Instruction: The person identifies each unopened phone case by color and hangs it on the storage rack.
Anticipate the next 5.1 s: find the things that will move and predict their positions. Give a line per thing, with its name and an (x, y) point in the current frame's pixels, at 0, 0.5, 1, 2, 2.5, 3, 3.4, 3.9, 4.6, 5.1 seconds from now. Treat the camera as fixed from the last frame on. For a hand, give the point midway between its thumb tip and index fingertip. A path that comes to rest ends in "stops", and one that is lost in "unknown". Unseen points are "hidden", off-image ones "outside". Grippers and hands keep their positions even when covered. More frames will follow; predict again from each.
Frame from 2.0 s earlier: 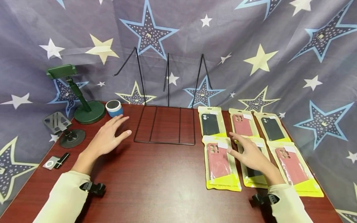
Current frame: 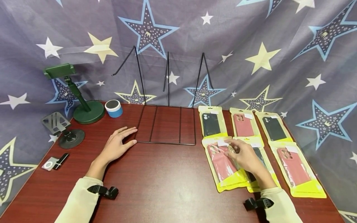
pink phone case in yellow pouch: (224, 163) (226, 161) (225, 159) (206, 135) (191, 127) (177, 122) (167, 119) (166, 111) (167, 92) (168, 83)
right hand: (221, 147) (221, 146) (222, 144) (210, 128) (196, 122) (182, 117) (172, 114) (170, 104) (171, 85) (171, 77)

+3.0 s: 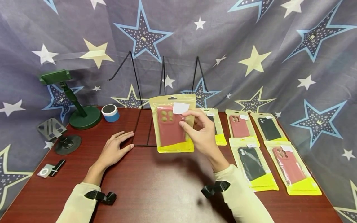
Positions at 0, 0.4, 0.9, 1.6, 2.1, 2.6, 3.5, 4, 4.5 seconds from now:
pink phone case in yellow pouch: (173, 124) (163, 121) (163, 113) (163, 95) (164, 87) (165, 84) (164, 81) stops
right hand: (178, 119) (168, 116) (166, 107) (167, 88) (167, 80) (168, 77) (177, 88) (198, 105) (226, 126)

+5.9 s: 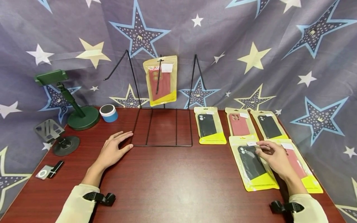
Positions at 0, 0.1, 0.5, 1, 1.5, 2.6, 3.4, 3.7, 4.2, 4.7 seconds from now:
black phone case in yellow pouch: (253, 162) (253, 162) (253, 163) (254, 163) (253, 164) (250, 157) (235, 136) (231, 131) (222, 127) (209, 118)
right hand: (252, 147) (251, 147) (251, 149) (251, 148) (249, 148) (247, 144) (237, 125) (233, 122) (225, 119) (214, 110)

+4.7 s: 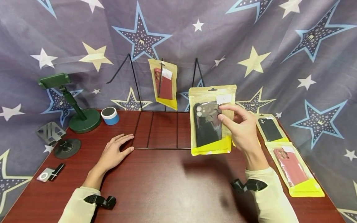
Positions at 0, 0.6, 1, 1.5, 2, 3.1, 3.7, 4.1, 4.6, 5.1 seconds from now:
black phone case in yellow pouch: (211, 120) (207, 119) (206, 121) (204, 111) (200, 99) (198, 85) (197, 84) stops
right hand: (215, 112) (210, 111) (209, 113) (205, 104) (201, 90) (200, 78) (201, 80) (209, 85) (239, 107) (262, 127)

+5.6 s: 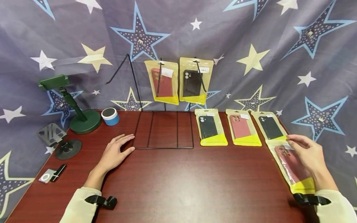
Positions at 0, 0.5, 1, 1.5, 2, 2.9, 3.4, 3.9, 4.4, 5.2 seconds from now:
pink phone case in yellow pouch: (293, 166) (293, 166) (292, 165) (292, 166) (292, 165) (280, 154) (265, 141) (250, 138) (228, 140) (190, 131)
right hand: (282, 138) (288, 148) (283, 149) (283, 151) (285, 148) (281, 138) (269, 128) (254, 125) (233, 129) (195, 121)

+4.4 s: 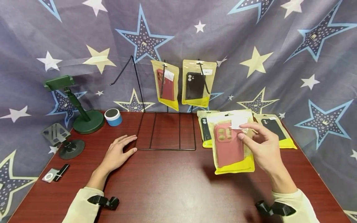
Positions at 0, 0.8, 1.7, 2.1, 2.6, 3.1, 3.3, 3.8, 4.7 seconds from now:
pink phone case in yellow pouch: (231, 142) (193, 132) (165, 125) (165, 120) (166, 105) (166, 96) (167, 93) (167, 90) (166, 87)
right hand: (236, 131) (198, 122) (169, 115) (168, 109) (168, 94) (169, 86) (168, 82) (169, 83) (200, 101)

